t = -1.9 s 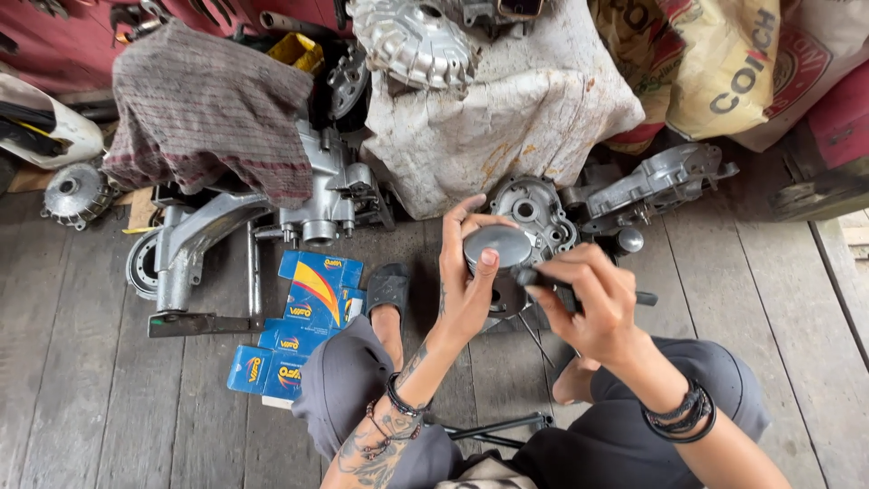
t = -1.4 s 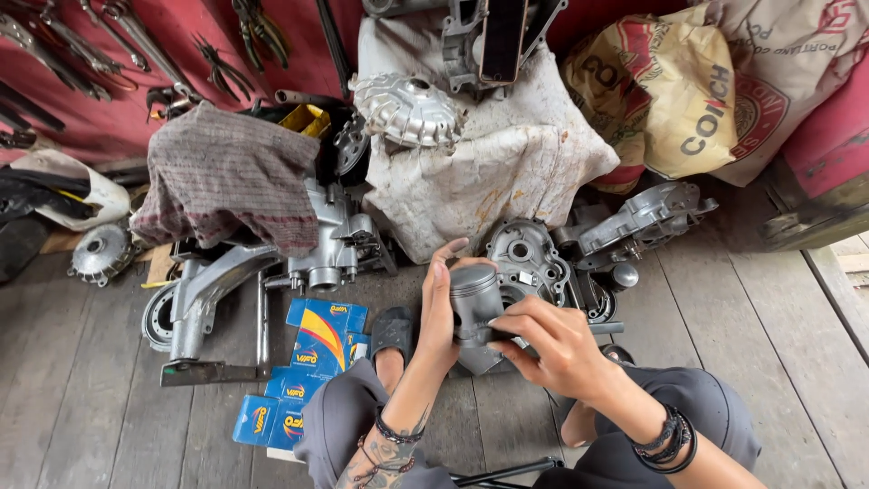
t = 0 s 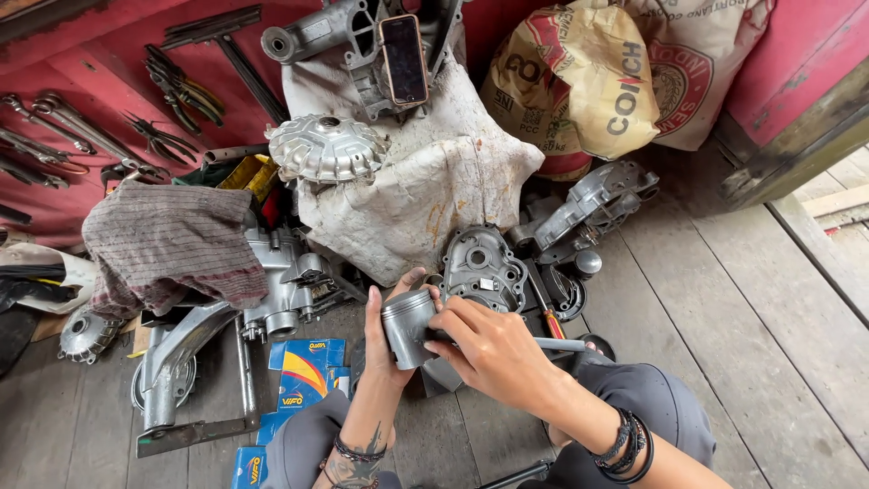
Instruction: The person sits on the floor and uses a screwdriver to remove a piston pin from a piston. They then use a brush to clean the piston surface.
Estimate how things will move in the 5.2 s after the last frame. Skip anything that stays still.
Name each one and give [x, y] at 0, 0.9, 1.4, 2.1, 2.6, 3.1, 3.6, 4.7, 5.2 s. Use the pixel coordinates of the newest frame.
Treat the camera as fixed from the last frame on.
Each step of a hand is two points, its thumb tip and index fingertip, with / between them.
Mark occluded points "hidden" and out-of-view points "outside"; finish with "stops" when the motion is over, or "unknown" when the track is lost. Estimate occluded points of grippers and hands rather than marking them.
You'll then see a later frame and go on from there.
silver metal piston: [411, 329] [397, 324] [402, 324] [404, 313] [398, 306] [409, 310] stops
dark gray cleaning brush: [505, 340] [484, 341] [488, 341] [486, 339] [483, 331] [481, 301] [485, 289] [478, 295] [476, 294]
left hand: [372, 287]/[422, 275] [360, 292]/[391, 273] [369, 288]/[398, 272] [371, 278]/[400, 273] [357, 276]/[404, 272] [388, 281]/[398, 269] stops
right hand: [430, 338]/[438, 325] [419, 355]/[420, 339] [425, 352]/[425, 334] [424, 354]/[423, 339] [431, 339]/[429, 326] [431, 336]/[420, 327] [442, 320]/[429, 315] [439, 332]/[426, 327] [443, 318]/[433, 310]

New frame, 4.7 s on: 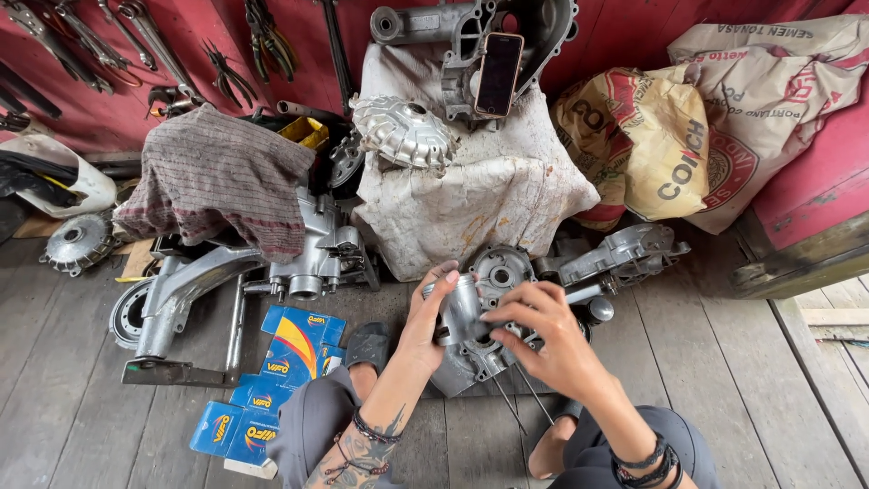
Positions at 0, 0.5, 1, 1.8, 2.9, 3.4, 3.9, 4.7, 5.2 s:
dark gray cleaning brush: [543, 307] [542, 305] [528, 318] [541, 308] [540, 308] [537, 341] [541, 330] [533, 327] [524, 314]
right hand: [493, 332]/[484, 324] [502, 320]/[495, 310] [492, 339]/[485, 332] [498, 323]/[493, 315] [500, 321]/[492, 312] [486, 344]/[482, 338] [494, 320]/[492, 317] [492, 317]/[489, 309] [487, 298]/[490, 291]

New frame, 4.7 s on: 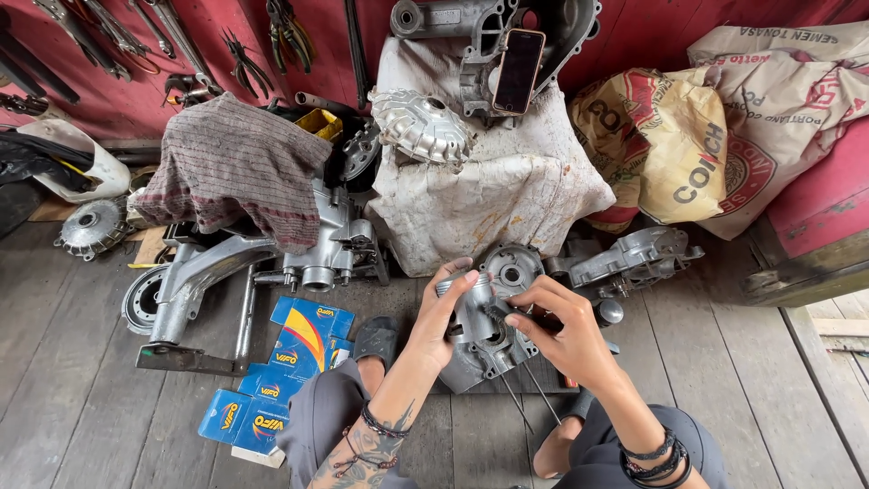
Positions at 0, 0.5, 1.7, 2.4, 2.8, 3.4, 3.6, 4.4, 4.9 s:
silver metal piston: [474, 307] [471, 305] [453, 299] [466, 295] [443, 380] outside outside outside outside
dark gray cleaning brush: [551, 326] [542, 312] [528, 319] [531, 292] [542, 351] outside outside outside outside
left hand: [479, 274]/[475, 264] [475, 271]/[473, 261] [459, 264]/[455, 257] [464, 261]/[471, 264] [426, 350]/[447, 346] outside/[465, 481] outside outside outside
right hand: [509, 314]/[507, 306] [505, 295]/[508, 288] [488, 307]/[490, 305] [498, 283]/[501, 275] [517, 342]/[513, 340] outside outside outside outside

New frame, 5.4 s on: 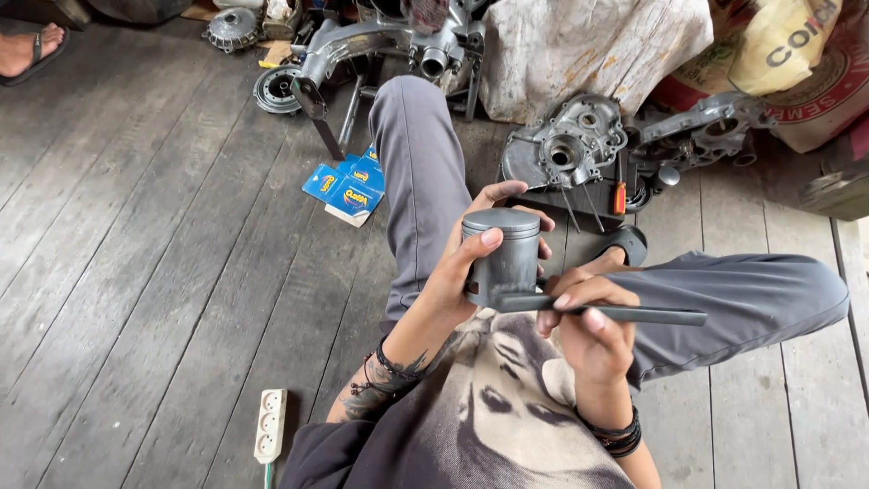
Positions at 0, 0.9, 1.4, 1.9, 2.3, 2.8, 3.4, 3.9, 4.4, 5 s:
silver metal piston: [502, 255] [506, 279] [506, 278] [505, 281] [500, 278] [504, 283] [501, 278] [505, 279] [508, 279] [500, 273]
dark gray cleaning brush: [599, 311] [625, 300] [594, 332] [612, 318] [608, 318] [615, 324] [599, 333] [618, 318] [612, 318] [608, 316]
left hand: [495, 236]/[526, 189] [501, 260]/[531, 217] [504, 266]/[534, 217] [505, 267]/[533, 217] [495, 263]/[527, 214] [500, 269]/[531, 219] [499, 263]/[530, 214] [502, 262]/[531, 215] [505, 260]/[534, 215] [496, 253]/[524, 212]
right hand: [589, 318]/[558, 309] [621, 304]/[591, 284] [588, 343]/[558, 329] [610, 324]/[580, 311] [609, 325]/[578, 314] [612, 332]/[583, 322] [593, 344]/[562, 335] [617, 324]/[587, 312] [614, 326]/[582, 313] [607, 321]/[576, 310]

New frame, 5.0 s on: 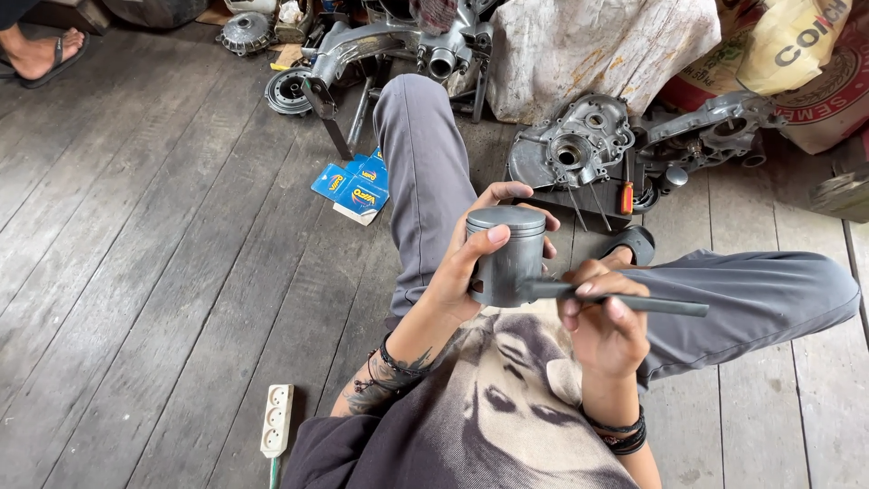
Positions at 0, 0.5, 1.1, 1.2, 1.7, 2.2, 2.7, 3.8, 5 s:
silver metal piston: [506, 255] [507, 255] [506, 254] [506, 253] [506, 254] [507, 254] [506, 257] [508, 260] [458, 254]
dark gray cleaning brush: [614, 300] [616, 296] [597, 316] [603, 311] [618, 295] [604, 311] [602, 315] [601, 318] [599, 268]
left hand: [502, 233]/[530, 196] [504, 230]/[531, 194] [502, 232]/[530, 195] [502, 232]/[530, 194] [501, 232]/[530, 195] [504, 233]/[532, 196] [504, 236]/[532, 198] [503, 240]/[535, 199] [433, 233]/[478, 182]
right hand: [613, 305]/[582, 295] [616, 301]/[586, 292] [590, 328]/[559, 321] [600, 319]/[570, 312] [616, 301]/[589, 291] [601, 320]/[571, 314] [596, 323]/[567, 316] [596, 332]/[566, 325] [592, 277]/[559, 269]

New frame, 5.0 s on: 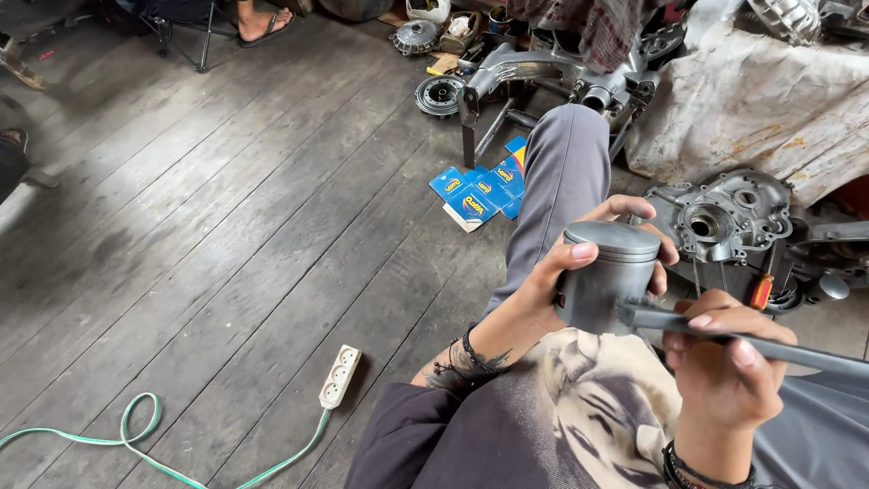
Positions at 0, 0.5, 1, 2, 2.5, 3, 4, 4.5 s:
silver metal piston: [606, 277] [610, 280] [612, 281] [632, 302] [628, 301] [628, 295] stops
dark gray cleaning brush: [747, 341] [737, 364] [724, 370] [718, 382] [737, 371] [729, 385] [747, 379] [721, 390]
left hand: [591, 251]/[647, 218] [595, 258]/[650, 227] [598, 260]/[653, 229] [632, 271]/[668, 251] stops
right hand: [736, 347]/[697, 328] [720, 371]/[682, 352] [710, 374]/[672, 356] [708, 392]/[666, 370] [738, 379]/[691, 356] [727, 390]/[685, 367] [740, 384]/[702, 358] [709, 393]/[668, 372]

